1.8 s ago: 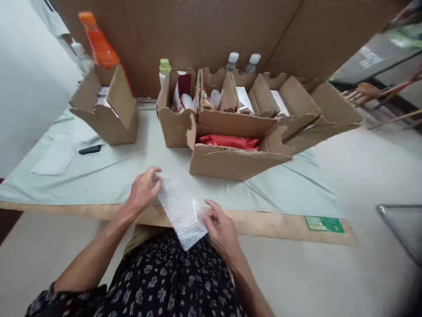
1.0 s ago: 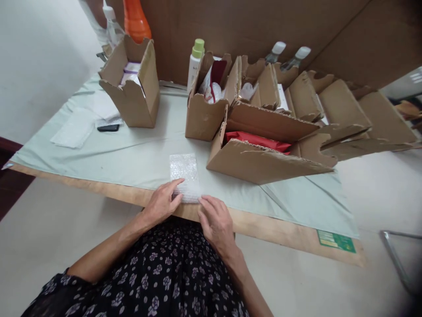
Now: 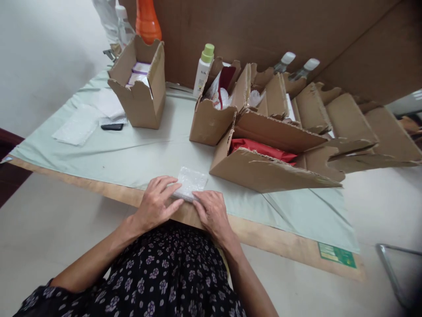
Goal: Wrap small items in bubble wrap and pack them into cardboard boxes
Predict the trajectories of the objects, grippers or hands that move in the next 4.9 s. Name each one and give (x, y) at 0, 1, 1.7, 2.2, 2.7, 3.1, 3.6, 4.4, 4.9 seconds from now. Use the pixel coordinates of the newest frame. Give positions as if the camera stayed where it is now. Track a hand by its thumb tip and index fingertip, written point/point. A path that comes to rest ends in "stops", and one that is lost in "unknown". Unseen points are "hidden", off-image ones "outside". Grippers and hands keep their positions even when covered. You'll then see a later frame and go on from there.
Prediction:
short bubble wrap sheet: (190, 185) (234, 205) (212, 184) (196, 169) (196, 169) (196, 169) (196, 169) (196, 169) hidden
cardboard box with red snack bags: (267, 157) (267, 157) (276, 164) (278, 159) (213, 162) (239, 171) (151, 142) (178, 102) (179, 95)
left hand: (180, 195)/(183, 185) (211, 208)/(215, 178) (230, 166)/(246, 164) (232, 173)/(223, 140) (185, 195)/(176, 180) (195, 200)/(188, 182) (154, 201)/(134, 182) (181, 157)/(179, 138) (156, 177)/(161, 168)
right hand: (195, 197)/(189, 191) (245, 218)/(240, 211) (233, 151)/(233, 154) (351, 193)/(354, 185) (246, 208)/(251, 195) (254, 206)/(261, 198) (178, 144)/(192, 121) (195, 149)/(188, 144) (162, 140)/(158, 122)

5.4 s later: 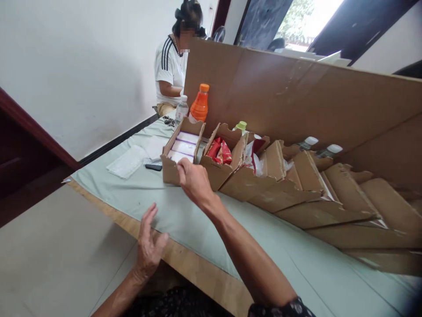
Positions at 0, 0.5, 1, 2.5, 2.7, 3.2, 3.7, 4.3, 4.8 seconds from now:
long bubble wrap sheet: (127, 161) (127, 161) (127, 161) (216, 264) (220, 257) (222, 263) (225, 261) (229, 273) (220, 263)
cardboard box with white and purple packs: (183, 152) (218, 233) (283, 229) (279, 229) stops
left hand: (162, 230)/(156, 208) (177, 245)/(166, 218) (229, 242)/(228, 206) (203, 244)/(189, 238) (195, 230)/(191, 220) (217, 283)/(223, 260) (215, 285)/(221, 260) (232, 283)/(224, 246) (201, 245)/(198, 220)
right hand: (179, 167)/(175, 169) (311, 275)/(302, 239) (295, 266)/(301, 255) (299, 310)/(286, 299) (295, 298)/(291, 286) (231, 279)/(228, 258) (291, 300)/(290, 302) (250, 315)/(246, 280) (251, 297)/(246, 284)

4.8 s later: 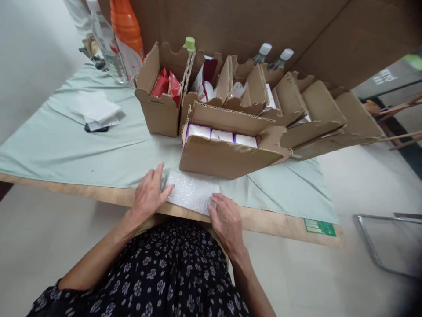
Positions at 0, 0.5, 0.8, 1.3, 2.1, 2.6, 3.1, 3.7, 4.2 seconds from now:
long bubble wrap sheet: (191, 192) (200, 198) (199, 197) (198, 201) (237, 128) (232, 137) (245, 135) stops
cardboard box with white and purple packs: (228, 144) (228, 144) (228, 144) (228, 144) (228, 144) (228, 144) (228, 144) (206, 155) (222, 139)
left hand: (169, 184)/(162, 165) (175, 192)/(171, 195) (175, 191)/(174, 180) (177, 198)/(177, 179) (207, 121)/(213, 117) (203, 135)/(205, 129) (218, 115)/(219, 109) (182, 162)/(163, 127) (190, 169)/(157, 120)
right hand: (211, 203)/(208, 197) (222, 199)/(226, 193) (188, 207)/(183, 195) (217, 202)/(215, 201) (266, 128)/(263, 129) (252, 143)/(258, 142) (287, 125)/(276, 128) (248, 175)/(265, 143) (254, 177)/(263, 153)

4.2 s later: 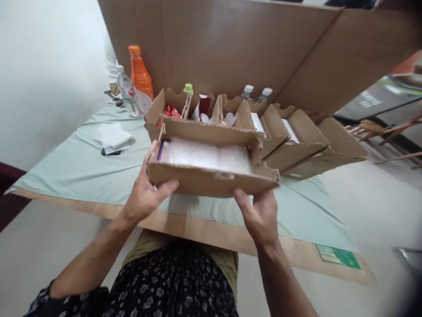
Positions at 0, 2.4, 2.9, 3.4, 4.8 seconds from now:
cardboard box with white and purple packs: (210, 163) (139, 124) stops
left hand: (182, 187)/(159, 149) (200, 193)/(198, 185) (196, 195)/(198, 186) (199, 194)/(200, 185) (204, 200)/(208, 202)
right hand: (238, 195)/(247, 175) (316, 192)/(302, 187) (312, 156)/(313, 156) (337, 152)/(337, 152) (293, 134)/(297, 134)

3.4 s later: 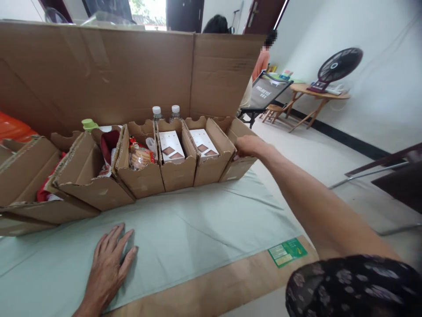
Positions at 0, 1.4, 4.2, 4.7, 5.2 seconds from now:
bunch of bubble wrap pieces: hidden (149, 236) (126, 283) (126, 284) (95, 281)
left hand: (131, 247)/(133, 232) (128, 263)/(135, 262) (73, 311)/(73, 287) (79, 301)/(88, 273) outside/(0, 293)
right hand: (241, 147)/(243, 146) (197, 144)/(202, 142) (44, 203)/(41, 218) (107, 143)/(111, 144) (15, 167)/(25, 175)

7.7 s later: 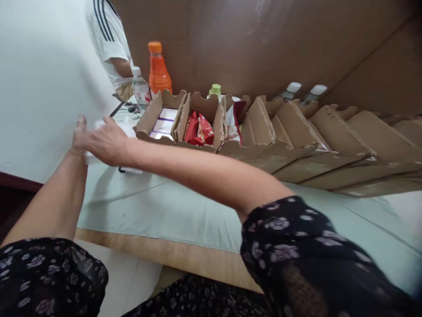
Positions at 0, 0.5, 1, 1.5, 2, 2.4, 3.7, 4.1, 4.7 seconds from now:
cardboard box with red and pink packets: (399, 150) (399, 150) (399, 150) outside outside (392, 255) (337, 193) (330, 194) (330, 194)
bunch of bubble wrap pieces: (99, 144) (125, 160) stops
small clear bubble wrap piece: hidden hidden hidden hidden hidden hidden hidden (138, 168) (147, 209)
right hand: (96, 143)/(99, 146) (227, 244)/(213, 240) (413, 259)/(392, 237) outside (411, 248)/(391, 253) outside unknown

